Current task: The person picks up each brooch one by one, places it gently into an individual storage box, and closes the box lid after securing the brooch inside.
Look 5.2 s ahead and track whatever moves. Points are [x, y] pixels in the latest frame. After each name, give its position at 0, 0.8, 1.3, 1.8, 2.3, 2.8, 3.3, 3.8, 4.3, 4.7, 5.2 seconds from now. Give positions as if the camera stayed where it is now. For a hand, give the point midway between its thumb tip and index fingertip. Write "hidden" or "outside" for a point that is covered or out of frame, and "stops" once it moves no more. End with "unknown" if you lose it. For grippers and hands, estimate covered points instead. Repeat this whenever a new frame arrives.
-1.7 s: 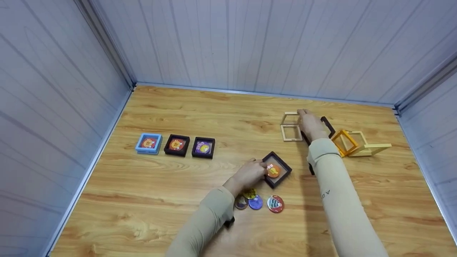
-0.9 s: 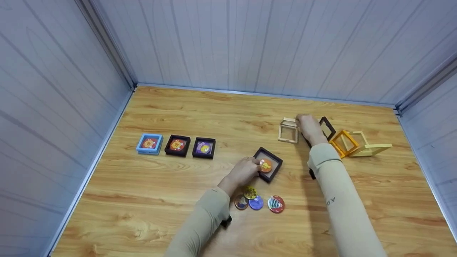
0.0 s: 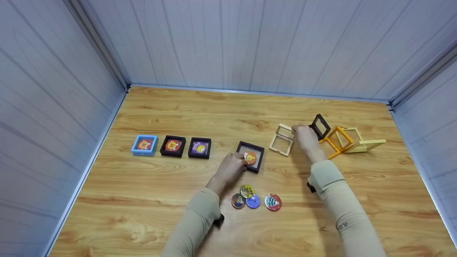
large black display box with orange brooch: [249, 157] [239, 153] [235, 152] [231, 151] stops
beige display box: [283, 141] [281, 154] [277, 160] [275, 165] [274, 168] stops
left hand: [245, 166] [236, 162] [232, 161] [229, 160] [228, 160] [227, 160] [231, 158] [245, 171] [262, 190] [271, 199] [274, 202]
right hand: [294, 132] [288, 144] [284, 150] [283, 154] stops

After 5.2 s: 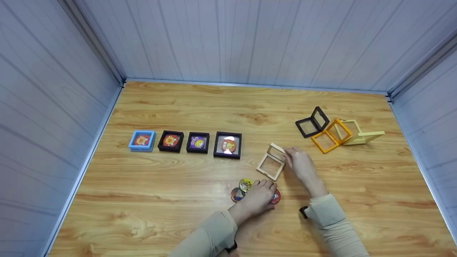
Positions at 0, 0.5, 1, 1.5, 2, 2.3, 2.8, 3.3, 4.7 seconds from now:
red brooch with striped tree design: [273, 196] [274, 196] [274, 188] [273, 174] [272, 169] stops
left hand: [273, 196] [273, 195] [272, 186] [272, 171] [272, 167] [272, 167] [271, 167] [272, 164] [259, 168]
right hand: [281, 151] [281, 151] [281, 151] [280, 151] [281, 151] [281, 152] [281, 152] [280, 152] [275, 162]

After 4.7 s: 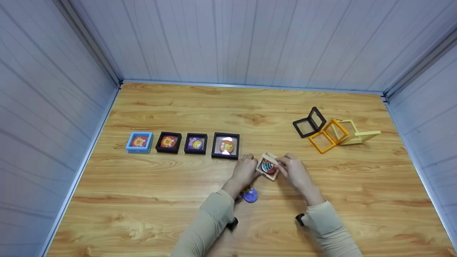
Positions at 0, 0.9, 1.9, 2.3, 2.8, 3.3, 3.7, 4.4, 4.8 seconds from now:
beige display box: [268, 166] [269, 165] [269, 165] [270, 165] [267, 163] [261, 158] [258, 155] [256, 150] [255, 148]
red brooch with striped tree design: [268, 167] [268, 165] [268, 165] [269, 165] [267, 163] [261, 158] [258, 155] [256, 150] [256, 147]
left hand: [257, 169] [256, 168] [256, 165] [261, 166] [259, 165] [253, 160] [249, 156] [248, 152] [247, 150]
right hand: [273, 162] [268, 175] [269, 175] [268, 173] [272, 168] [291, 148] [314, 128] [319, 117] [319, 119]

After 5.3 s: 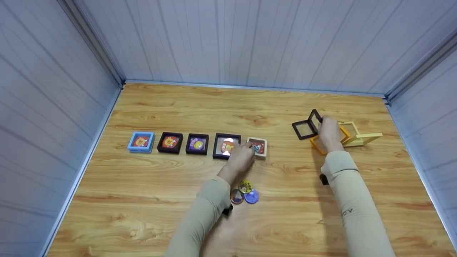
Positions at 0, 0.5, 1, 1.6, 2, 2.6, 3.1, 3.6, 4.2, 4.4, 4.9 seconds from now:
small black display box: [308, 126] [305, 128] [302, 134] [298, 146] [296, 154] [292, 164] [290, 171] [288, 175] stops
yellow patterned brooch: [246, 186] [246, 186] [246, 186] [246, 186] [247, 187] [247, 187] [247, 186] [246, 186] [250, 184] [255, 183] [268, 179]
left hand: [249, 152] [249, 152] [245, 163] [244, 183] [246, 185] [245, 186] [244, 186] [244, 185] [248, 183] [253, 181] [267, 177]
right hand: [319, 122] [315, 123] [311, 129] [307, 142] [305, 149] [302, 161] [299, 169] [298, 173] stops

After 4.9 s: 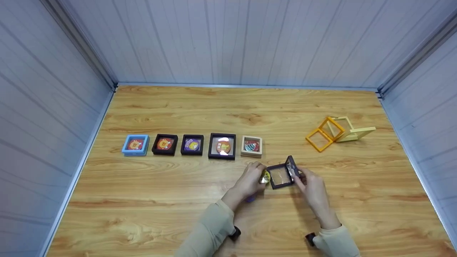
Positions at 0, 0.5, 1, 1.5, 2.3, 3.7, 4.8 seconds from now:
yellow patterned brooch: [264, 177] [274, 176] [279, 176] stops
left hand: [263, 175] [272, 174] [279, 174] [279, 175] [271, 173] [266, 172] [265, 173]
right hand: [294, 171] [293, 171] [293, 171] [292, 172] [292, 172] [286, 176] [275, 184]

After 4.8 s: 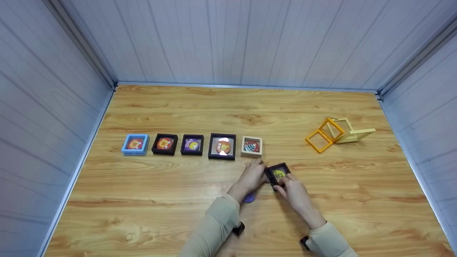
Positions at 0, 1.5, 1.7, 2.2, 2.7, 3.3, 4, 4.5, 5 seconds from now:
small black display box: [278, 176] [282, 171] [282, 168] [285, 158] [283, 150] [281, 147] stops
yellow patterned brooch: [279, 176] [282, 172] [282, 169] [285, 159] [283, 151] [281, 148] stops
left hand: [265, 173] [248, 181] [243, 187] [233, 195] [232, 195] [230, 194] [231, 188] stops
right hand: [275, 185] [281, 182] [283, 178] [287, 167] [287, 158] [284, 155] [288, 146] [317, 132] [330, 125]

